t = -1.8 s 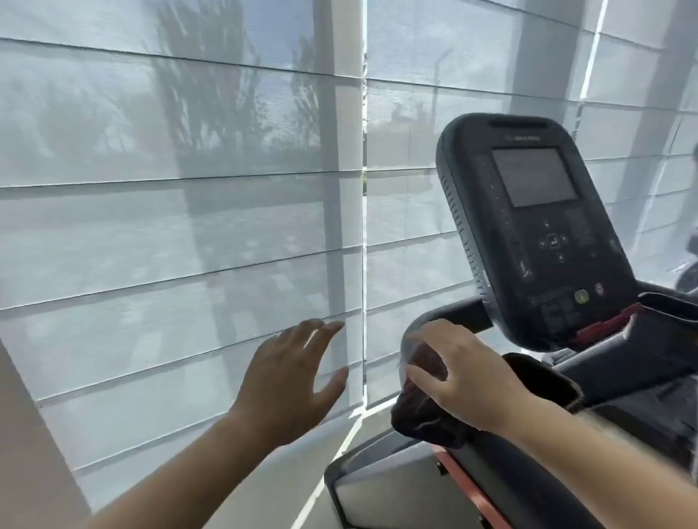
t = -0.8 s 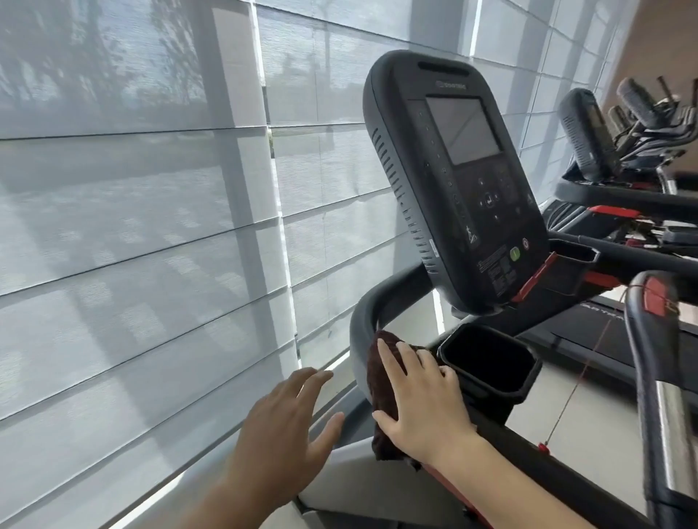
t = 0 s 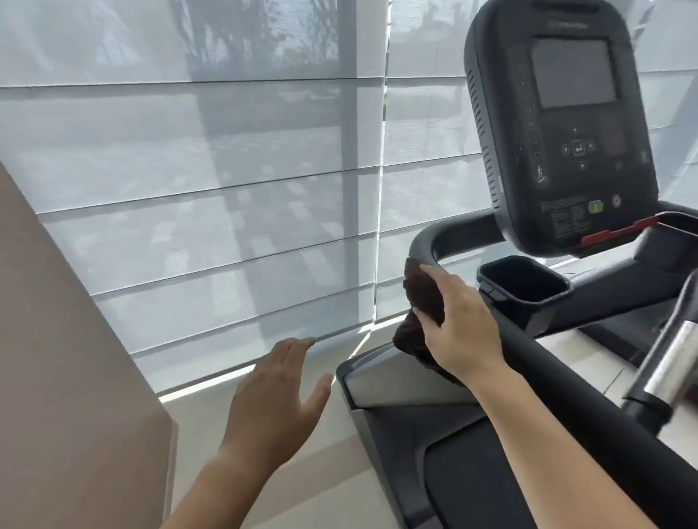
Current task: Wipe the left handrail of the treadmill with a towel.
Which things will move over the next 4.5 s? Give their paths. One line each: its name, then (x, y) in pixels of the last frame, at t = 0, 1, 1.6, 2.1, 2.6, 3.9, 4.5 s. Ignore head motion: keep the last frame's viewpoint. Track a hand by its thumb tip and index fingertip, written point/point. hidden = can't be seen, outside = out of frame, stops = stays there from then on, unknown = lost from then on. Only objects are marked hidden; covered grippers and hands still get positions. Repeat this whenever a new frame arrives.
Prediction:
dark brown towel: (423, 319) hidden outside outside outside hidden hidden
left hand: (327, 373)/(317, 335) outside unknown

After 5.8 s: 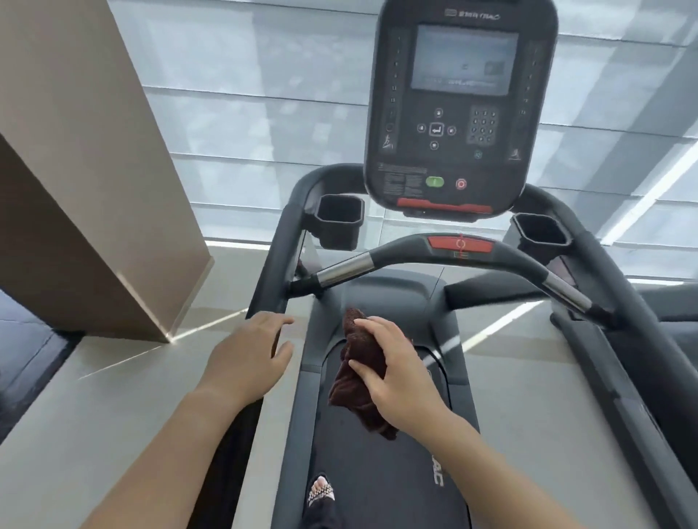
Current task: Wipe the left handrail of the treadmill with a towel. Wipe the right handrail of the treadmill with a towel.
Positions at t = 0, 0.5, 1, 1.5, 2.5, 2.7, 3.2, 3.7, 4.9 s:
dark brown towel: (362, 373) (321, 238) (327, 274) (343, 267) (433, 243) (432, 244) (468, 251) (488, 251) (579, 298)
left hand: (290, 339)/(295, 317) (274, 260)/(274, 247) (291, 270)/(283, 247) (294, 269)/(291, 246) (369, 264)/(366, 256) (394, 250)/(392, 243) (430, 241)/(428, 234) (445, 231)/(440, 242) (529, 248)/(516, 261)
right hand: (350, 362)/(353, 322) (323, 255)/(313, 223) (313, 288)/(321, 265) (332, 275)/(337, 255) (422, 237)/(433, 228) (421, 237)/(432, 227) (461, 240)/(468, 231) (479, 237)/(484, 228) (577, 289)/(580, 282)

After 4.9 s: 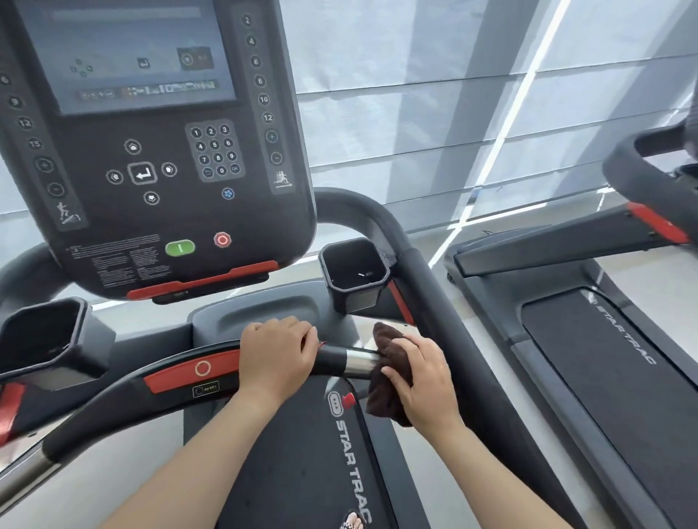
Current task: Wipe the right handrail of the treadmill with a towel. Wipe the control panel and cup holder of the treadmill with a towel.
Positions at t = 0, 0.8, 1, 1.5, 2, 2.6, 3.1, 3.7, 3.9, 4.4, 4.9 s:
dark brown towel: (390, 373) (317, 367) (311, 363) (309, 360) (175, 361) outside (19, 333) (19, 331) (5, 319) (32, 347) (32, 356)
left hand: (309, 329)/(302, 348) (285, 337)/(288, 338) (283, 335)/(285, 338) (278, 326)/(268, 342) (104, 360)/(108, 379) outside outside stops
right hand: (384, 365)/(392, 344) (308, 352)/(320, 329) (300, 348)/(313, 326) (303, 337)/(321, 324) (152, 338)/(164, 314) outside outside outside/(2, 298) outside (4, 357)/(26, 319) (9, 369)/(21, 337)

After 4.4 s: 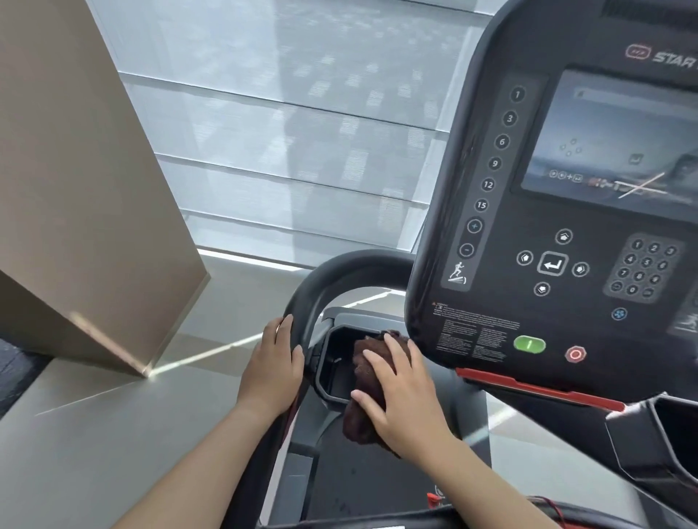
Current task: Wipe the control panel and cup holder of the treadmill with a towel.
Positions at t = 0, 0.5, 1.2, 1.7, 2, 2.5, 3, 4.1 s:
dark brown towel: (373, 387) (368, 395) (335, 399) (361, 405) (369, 401) (397, 419) (649, 449) outside
left hand: (296, 345)/(288, 316) (296, 345)/(288, 316) (278, 355)/(281, 329) (279, 354)/(281, 329) (304, 365)/(300, 335) (335, 359)/(331, 330) (553, 405)/(549, 376) (641, 434)/(648, 400)
right hand: (354, 388)/(364, 348) (350, 401)/(357, 365) (324, 432)/(327, 394) (353, 415)/(350, 380) (355, 408)/(359, 376) (386, 406)/(388, 374) (646, 437)/(657, 404) outside

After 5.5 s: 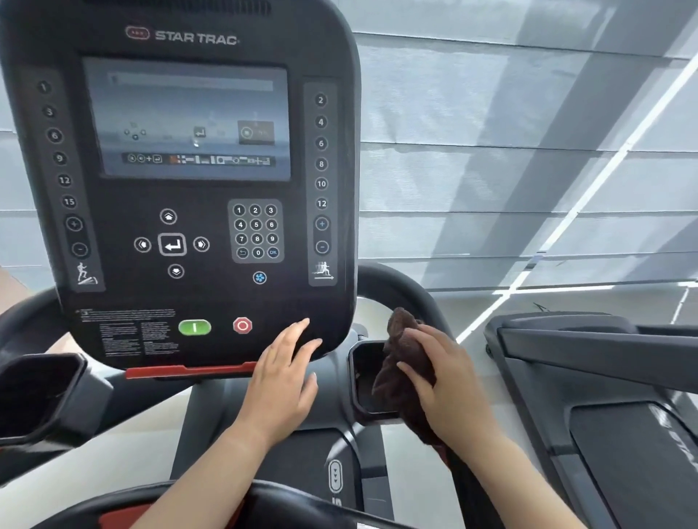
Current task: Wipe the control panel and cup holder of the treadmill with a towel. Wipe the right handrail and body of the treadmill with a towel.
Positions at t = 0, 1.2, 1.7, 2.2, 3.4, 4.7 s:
dark brown towel: (406, 374) (357, 399) (365, 404) (415, 397) outside outside
left hand: (312, 374)/(318, 340) (312, 376)/(319, 345) (313, 377)/(321, 347) (310, 383)/(321, 351) outside/(402, 505) outside
right hand: (402, 363)/(402, 330) (334, 421)/(340, 389) (349, 391)/(353, 366) (403, 379)/(403, 358) outside outside

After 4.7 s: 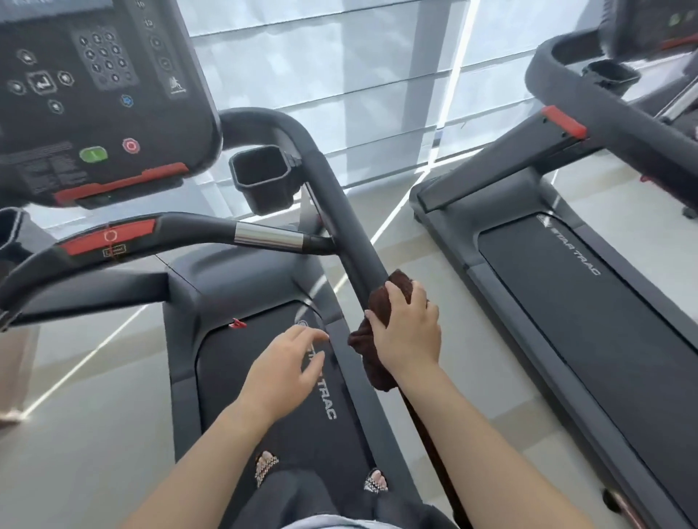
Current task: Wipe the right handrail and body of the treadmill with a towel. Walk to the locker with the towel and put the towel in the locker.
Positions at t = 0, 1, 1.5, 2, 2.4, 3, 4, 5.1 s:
dark brown towel: (382, 327) (444, 468) (431, 442) (402, 376) (404, 394) outside hidden hidden
left hand: (322, 351)/(330, 337) (321, 481)/(327, 450) (325, 440)/(335, 419) (321, 422)/(329, 406) (288, 402)/(300, 386) (293, 450)/(313, 436) unknown
right hand: (370, 308)/(390, 282) (431, 442)/(454, 407) (412, 421)/(426, 386) (388, 352)/(403, 324) (384, 380)/(395, 348) (310, 503)/(345, 467) unknown

